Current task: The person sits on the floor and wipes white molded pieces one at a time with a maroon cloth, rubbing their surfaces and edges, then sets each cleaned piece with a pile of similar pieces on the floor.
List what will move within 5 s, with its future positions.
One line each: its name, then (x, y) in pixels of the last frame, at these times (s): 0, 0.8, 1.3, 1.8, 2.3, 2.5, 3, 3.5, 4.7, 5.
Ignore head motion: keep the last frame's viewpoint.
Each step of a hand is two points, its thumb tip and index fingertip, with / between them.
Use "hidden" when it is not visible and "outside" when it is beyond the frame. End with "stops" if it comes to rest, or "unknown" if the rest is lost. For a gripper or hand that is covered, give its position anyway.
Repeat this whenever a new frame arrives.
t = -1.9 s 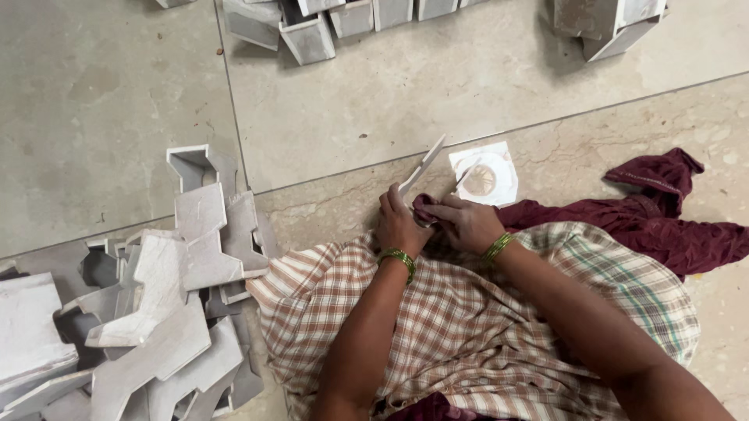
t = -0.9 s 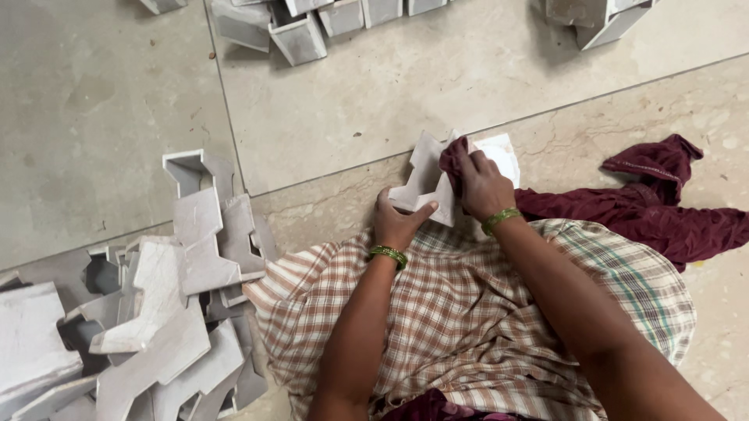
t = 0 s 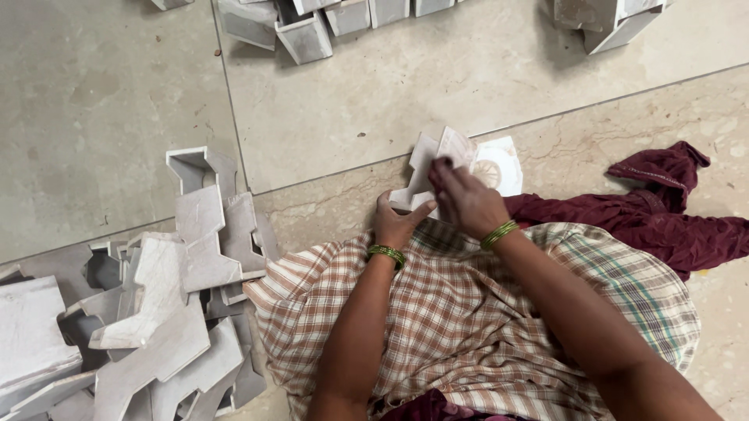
white molded U-shaped piece: (431, 171) (438, 173) (428, 170) (414, 166) (448, 188) (433, 193) (430, 185) (429, 180) (432, 183) (435, 187)
maroon cloth: (441, 173) (461, 178) (476, 182) (467, 172) (512, 163) (506, 179) (476, 177) (453, 210) (483, 184) (481, 185)
left hand: (434, 205)/(392, 192) (430, 197)/(405, 192) (411, 190)/(379, 186) (435, 214)/(385, 174) (433, 213)/(416, 183) (408, 200)/(391, 180) (436, 220)/(387, 178) (433, 219)/(390, 184) (437, 220)/(397, 178) (437, 221)/(399, 179)
right hand: (450, 194)/(446, 163) (464, 189)/(473, 172) (479, 182)/(491, 173) (471, 176)/(479, 163) (518, 164)/(539, 127) (511, 182)/(532, 146) (483, 168)/(484, 151) (447, 199)/(439, 184) (487, 169)/(483, 154) (481, 172)/(471, 156)

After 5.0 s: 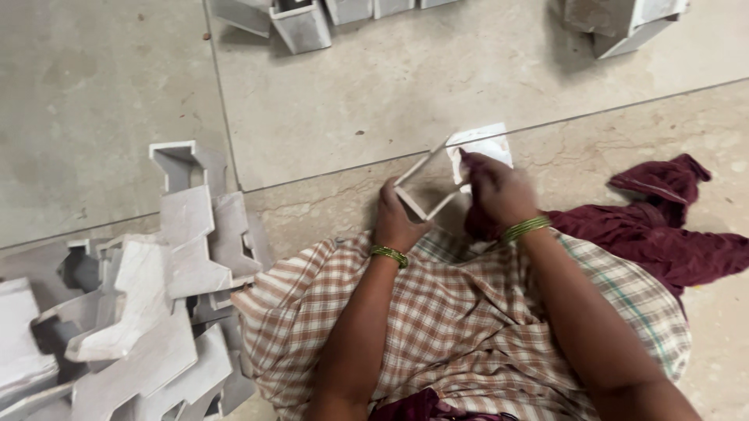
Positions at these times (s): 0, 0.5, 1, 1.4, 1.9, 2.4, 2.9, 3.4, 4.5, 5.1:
white molded U-shaped piece: (432, 186) (432, 199) (440, 196) (433, 200) (430, 205) (434, 204) (440, 190) (449, 178) (446, 169) (446, 170)
maroon cloth: (479, 187) (430, 176) (463, 152) (432, 170) (420, 181) (433, 183) (443, 203) (429, 231) (414, 213) (429, 217)
left hand: (433, 220)/(396, 176) (440, 226)/(410, 182) (436, 231)/(408, 184) (440, 230)/(409, 183) (439, 230)/(407, 182) (442, 229)/(410, 183) (446, 227)/(413, 187) (440, 229)/(415, 182) stops
right hand: (479, 174)/(470, 156) (440, 185)/(430, 166) (464, 162)/(458, 145) (441, 184)/(437, 163) (433, 194)/(419, 177) (444, 184)/(432, 167) (457, 203)/(445, 201) (449, 228)/(436, 229) (431, 217)/(415, 203) (441, 222)/(432, 210)

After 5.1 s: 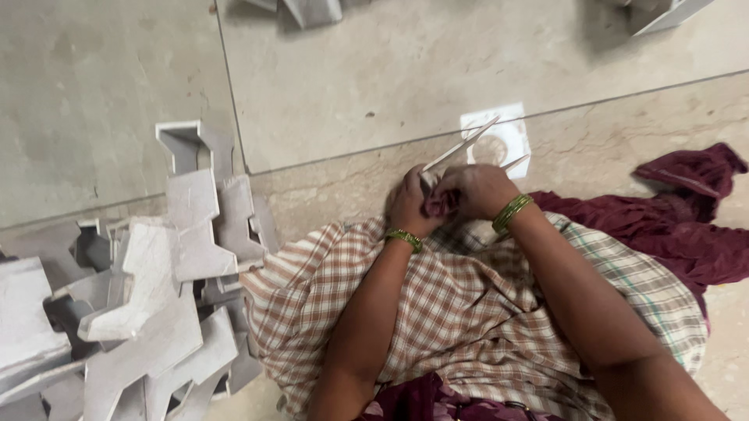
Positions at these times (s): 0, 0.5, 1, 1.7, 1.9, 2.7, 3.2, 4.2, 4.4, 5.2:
white molded U-shaped piece: (459, 154) (443, 140) (463, 157) (451, 168) (445, 172) (456, 173) (455, 170) (435, 169) (429, 158) (436, 176)
maroon cloth: (440, 202) (569, 146) (562, 188) (539, 196) (516, 192) (557, 202) (554, 197) (510, 219) (505, 216) (532, 207)
left hand: (451, 211)/(424, 163) (424, 166)/(393, 144) (416, 182)/(412, 161) (407, 192)/(420, 169) (401, 195)/(417, 173) (415, 205)/(421, 180) (413, 201)/(423, 175) (403, 206)/(413, 183) (407, 198)/(426, 183) (418, 190)/(445, 184)
right hand: (451, 207)/(443, 195) (585, 129)/(594, 109) (481, 168)/(481, 161) (439, 208)/(437, 191) (427, 208)/(424, 191) (465, 181)/(467, 158) (463, 185)/(461, 178) (523, 208)/(514, 190) (516, 202)/(510, 181) (439, 202)/(431, 190)

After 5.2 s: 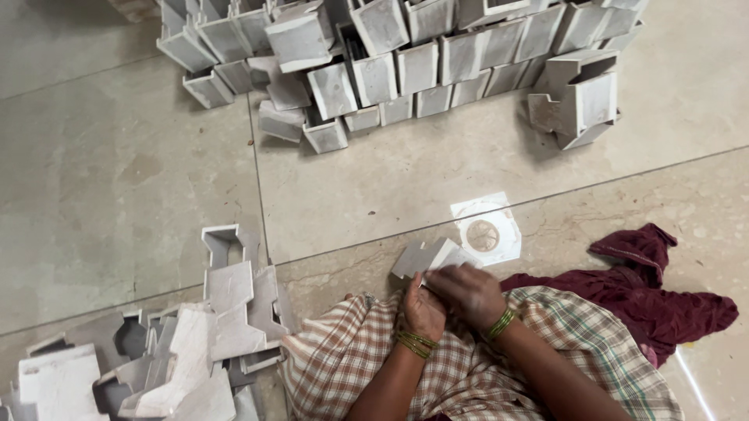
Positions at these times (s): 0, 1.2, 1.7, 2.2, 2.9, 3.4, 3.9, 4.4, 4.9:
white molded U-shaped piece: (431, 261) (433, 262) (431, 263) (419, 273) (427, 292) (430, 296) (432, 292) (415, 276) (418, 275)
maroon cloth: (515, 283) (537, 281) (528, 281) (464, 287) (525, 283) (531, 283) (531, 283) (522, 284) (522, 282)
left hand: (416, 274)/(440, 268) (420, 269)/(441, 264) (406, 269)/(425, 257) (394, 267)/(409, 262) (397, 275)/(414, 273) (402, 275)/(419, 274) (406, 277)/(419, 276) (378, 271)/(397, 265) (379, 271)/(398, 262)
right hand: (435, 283)/(427, 273) (465, 254)/(462, 242) (453, 272)/(446, 263) (459, 261)/(449, 249) (448, 286)/(440, 279) (445, 277)/(439, 272) (446, 275)/(442, 268) (457, 286)/(446, 281) (447, 302)/(445, 275)

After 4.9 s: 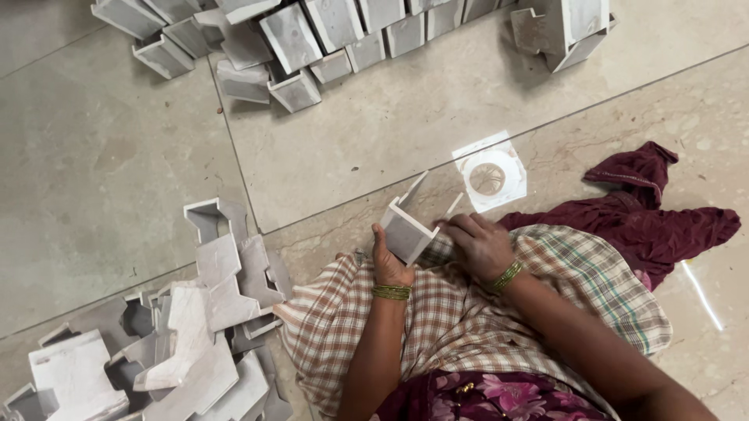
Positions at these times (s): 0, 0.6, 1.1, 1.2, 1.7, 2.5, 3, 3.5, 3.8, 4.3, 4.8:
white molded U-shaped piece: (414, 227) (434, 224) (438, 230) (435, 233) (445, 227) (464, 253) (439, 251) (422, 223) (456, 221) (443, 223) (415, 223)
maroon cloth: (517, 221) (487, 218) (483, 203) (548, 215) (483, 220) (529, 219) (503, 220) (463, 204) (472, 231) (524, 215) (468, 193)
left hand: (374, 228)/(394, 216) (381, 229)/(402, 219) (397, 232)/(413, 226) (401, 234)/(415, 228) (458, 255)/(448, 249) (456, 272)/(447, 258) (433, 275)/(422, 254) (399, 238)/(397, 242) (427, 250)/(410, 221) (418, 230)/(388, 221) (397, 240)/(385, 217)
right hand: (444, 249)/(439, 223) (496, 184)/(486, 172) (490, 177)/(477, 168) (464, 200)/(452, 191) (486, 203)/(471, 197) (441, 213)/(432, 208) (417, 231)/(418, 227) (468, 162)/(460, 156) (453, 191)/(438, 191) (443, 222)/(444, 196) (464, 200)/(472, 174)

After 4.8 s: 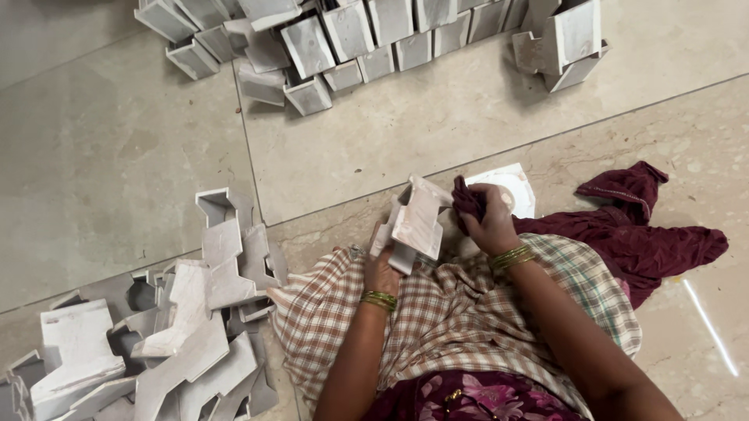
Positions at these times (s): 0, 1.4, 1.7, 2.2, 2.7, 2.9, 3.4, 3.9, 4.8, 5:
white molded U-shaped piece: (412, 225) (409, 193) (396, 190) stops
maroon cloth: (467, 202) (490, 210) (485, 213) (483, 202) (466, 200) (454, 196) (461, 214) (451, 215) (449, 219) (449, 223)
left hand: (396, 245)/(387, 222) (398, 212)/(387, 188) (397, 218)/(392, 211) (415, 232)/(396, 217) (432, 244)/(411, 246) (425, 244)/(402, 256) (420, 263)/(403, 269) (410, 264)/(396, 268) (409, 274)/(398, 272) (423, 254)/(413, 253)
right hand: (462, 210)/(471, 184) (497, 180)/(497, 172) (490, 187)/(488, 179) (492, 179)/(491, 168) (466, 191)/(462, 181) (453, 192)/(449, 184) (462, 199)/(458, 191) (453, 202)/(449, 193) stops

